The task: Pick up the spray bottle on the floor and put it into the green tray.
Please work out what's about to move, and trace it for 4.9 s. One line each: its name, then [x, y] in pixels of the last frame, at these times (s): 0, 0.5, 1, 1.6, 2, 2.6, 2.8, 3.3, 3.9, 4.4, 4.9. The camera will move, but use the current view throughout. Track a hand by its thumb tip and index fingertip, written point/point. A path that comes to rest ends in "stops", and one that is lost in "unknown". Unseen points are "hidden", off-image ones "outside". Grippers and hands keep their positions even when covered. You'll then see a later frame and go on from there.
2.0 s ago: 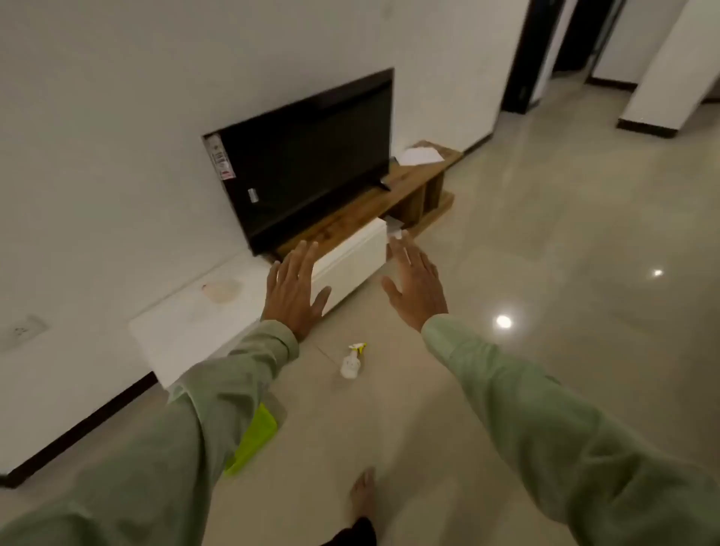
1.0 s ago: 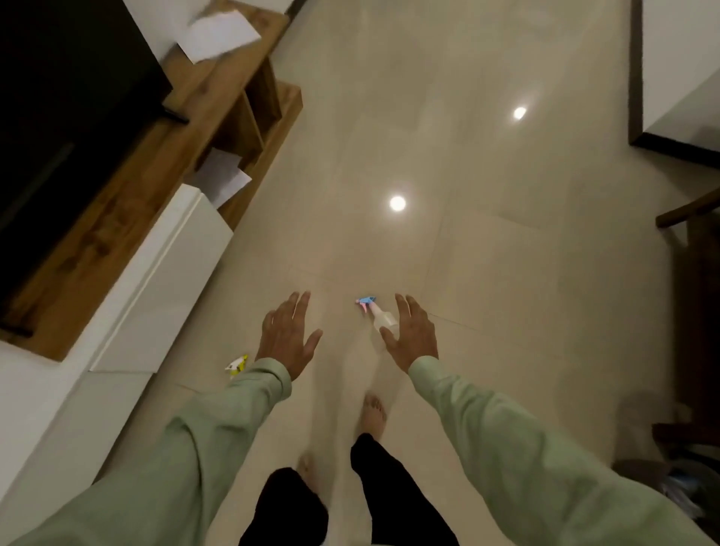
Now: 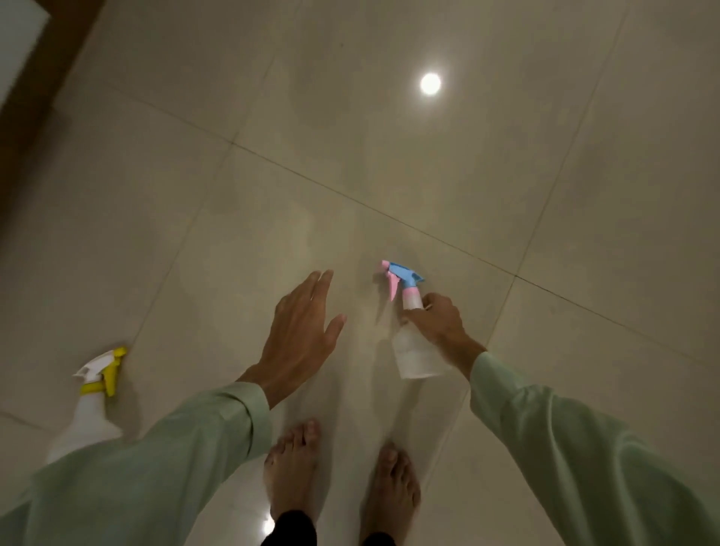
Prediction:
spray bottle with blue and pink trigger: [414, 326] [247, 411] outside outside outside outside outside stops
spray bottle with yellow and white trigger: [89, 414] [89, 414] [89, 414] [89, 414] [89, 414] [89, 414] [89, 414] [89, 414] [95, 428] outside outside
left hand: [342, 311]/[325, 269] [59, 507]/outside outside outside outside outside outside outside outside outside outside
right hand: [398, 316]/[412, 312] [223, 392]/[232, 368] outside outside outside outside outside outside [24, 444]/[89, 412] outside outside

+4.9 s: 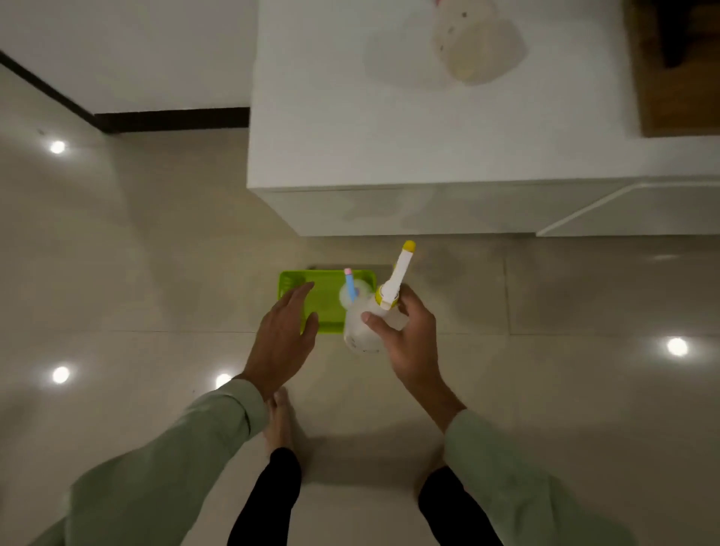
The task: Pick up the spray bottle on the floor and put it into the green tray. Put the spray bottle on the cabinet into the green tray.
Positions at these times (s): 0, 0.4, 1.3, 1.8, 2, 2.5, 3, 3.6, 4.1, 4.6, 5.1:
spray bottle with yellow and white trigger: [374, 313] [293, 298] [306, 292] stops
spray bottle with red collar and white trigger: [470, 39] [470, 39] [470, 39] [470, 39] [470, 39] [470, 39] [444, 45] [405, 127] [329, 301] [323, 309] [320, 310]
left hand: [312, 316]/[308, 284] [235, 308]/[238, 285] [256, 297]/[261, 277] [335, 235]/[340, 201] [393, 152]/[398, 109] [410, 27]/outside [392, 32]/[391, 6] [326, 136]/[325, 96] [265, 289]/[267, 259] [276, 306]/[279, 283] [283, 297]/[281, 275]
right hand: [365, 315]/[379, 291] [278, 303]/[291, 289] [296, 312]/[306, 284] [388, 249]/[407, 208] [465, 173]/[491, 123] outside [426, 9]/[435, 25] [395, 84]/[405, 79] [317, 289]/[338, 278] [312, 311]/[323, 305] [312, 316]/[325, 308]

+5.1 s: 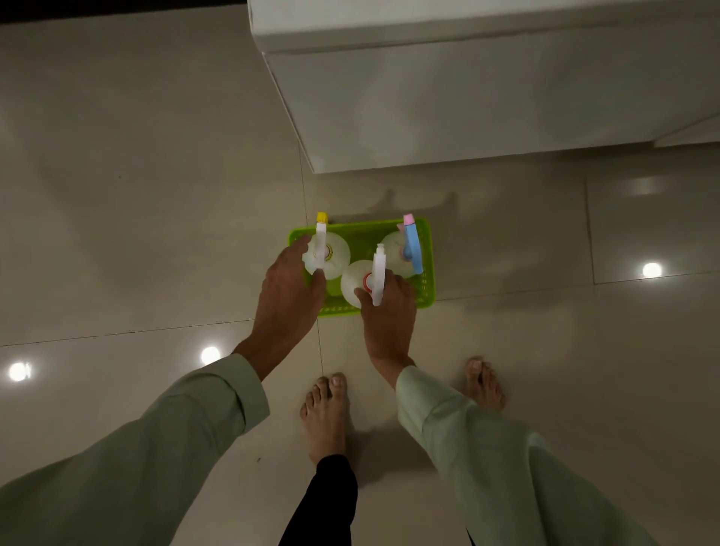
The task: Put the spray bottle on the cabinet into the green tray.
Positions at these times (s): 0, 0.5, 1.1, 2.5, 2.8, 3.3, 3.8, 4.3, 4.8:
left hand: [318, 270]/[308, 235] [319, 251]/[301, 232] [317, 245]/[306, 250] [316, 243]/[309, 263] [317, 242]/[310, 259] [325, 249]/[302, 240] [325, 258]/[299, 248] [316, 261]/[297, 247] [316, 292]/[291, 267]
right hand: [355, 292]/[373, 278] [398, 302]/[406, 273] [391, 238]/[406, 238] [393, 242]/[397, 250] [394, 242]/[399, 249] [394, 253]/[417, 241] [359, 284]/[366, 275] [377, 278]/[392, 275] [416, 285]/[421, 255]

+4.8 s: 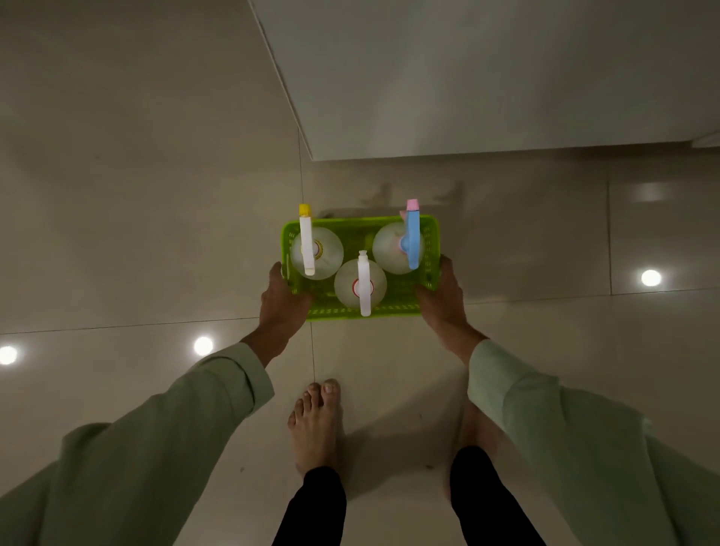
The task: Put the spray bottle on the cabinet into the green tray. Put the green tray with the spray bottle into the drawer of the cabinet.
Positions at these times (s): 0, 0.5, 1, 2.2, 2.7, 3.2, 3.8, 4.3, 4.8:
spray bottle with blue and pink trigger: [401, 245] [439, 240] outside outside stops
spray bottle with yellow and white trigger: [315, 250] [319, 250] outside outside stops
spray bottle with red collar and white trigger: [361, 285] [386, 297] outside outside stops
green plastic tray: [361, 268] [384, 274] [671, 29] outside stops
white cabinet drawer: [501, 73] [501, 73] [501, 73] [501, 73] [525, 106] [543, 130] outside [685, 302] [701, 374]
left hand: [311, 293]/[284, 264] [285, 314]/[286, 260] [336, 163]/outside outside [404, 152]/[405, 167] [422, 171]/[427, 180] [625, 186]/[617, 106] [535, 351]/[590, 294] [641, 400]/[653, 324]
right hand: [421, 289]/[427, 257] [490, 306]/[475, 271] outside outside [571, 136]/[516, 149] [557, 161]/[514, 173] outside/[688, 128] outside/[692, 288] outside/[696, 326]

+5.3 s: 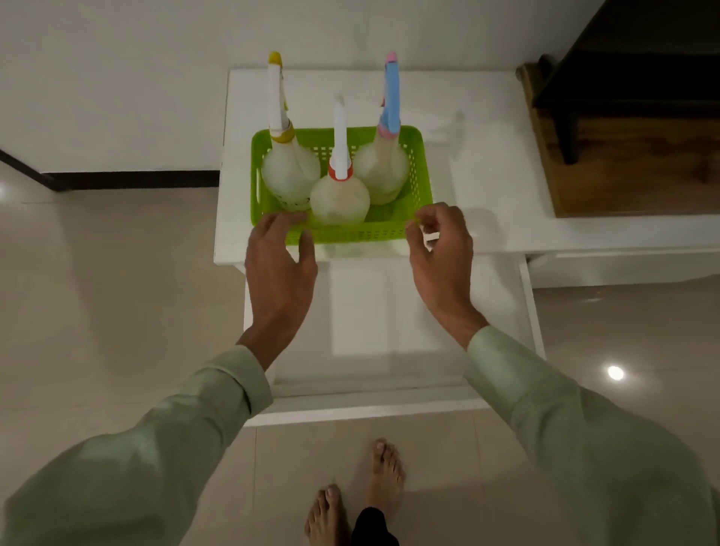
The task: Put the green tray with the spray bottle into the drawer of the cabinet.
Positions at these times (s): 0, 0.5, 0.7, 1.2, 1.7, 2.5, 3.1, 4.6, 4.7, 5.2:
spray bottle with blue and pink trigger: [384, 154] [382, 156] [392, 163] [438, 249] [429, 309] [408, 320] [406, 323] [413, 267] hidden hidden
spray bottle with yellow and white trigger: [288, 158] [285, 161] [292, 170] [323, 250] [339, 311] [341, 324] [342, 326] [357, 268] hidden hidden
spray bottle with red collar and white trigger: [340, 188] [340, 188] [349, 198] [390, 298] [394, 352] [383, 349] [383, 351] [396, 275] [396, 275] hidden
green plastic tray: [341, 186] [341, 186] [348, 195] [386, 281] [392, 336] [382, 339] [381, 339] [395, 283] [395, 283] hidden
white cabinet drawer: [391, 406] [391, 406] [391, 406] [391, 406] [391, 406] [391, 406] [391, 406] [395, 320] [394, 305] [391, 267]
left hand: [304, 233]/[307, 216] [258, 210]/[252, 181] [257, 220]/[260, 188] [289, 306]/[292, 271] [316, 356]/[315, 335] [324, 354]/[321, 343] [332, 357]/[319, 341] [375, 328]/[358, 263] [372, 310]/[360, 248] [359, 262]/[356, 245]
right hand: [415, 224]/[418, 221] [425, 204]/[410, 193] [439, 214]/[423, 205] [481, 310]/[466, 284] [473, 363]/[458, 327] [438, 342]/[432, 332] [433, 346]/[434, 329] [441, 324]/[423, 266] [438, 304]/[420, 248] [436, 260]/[415, 234]

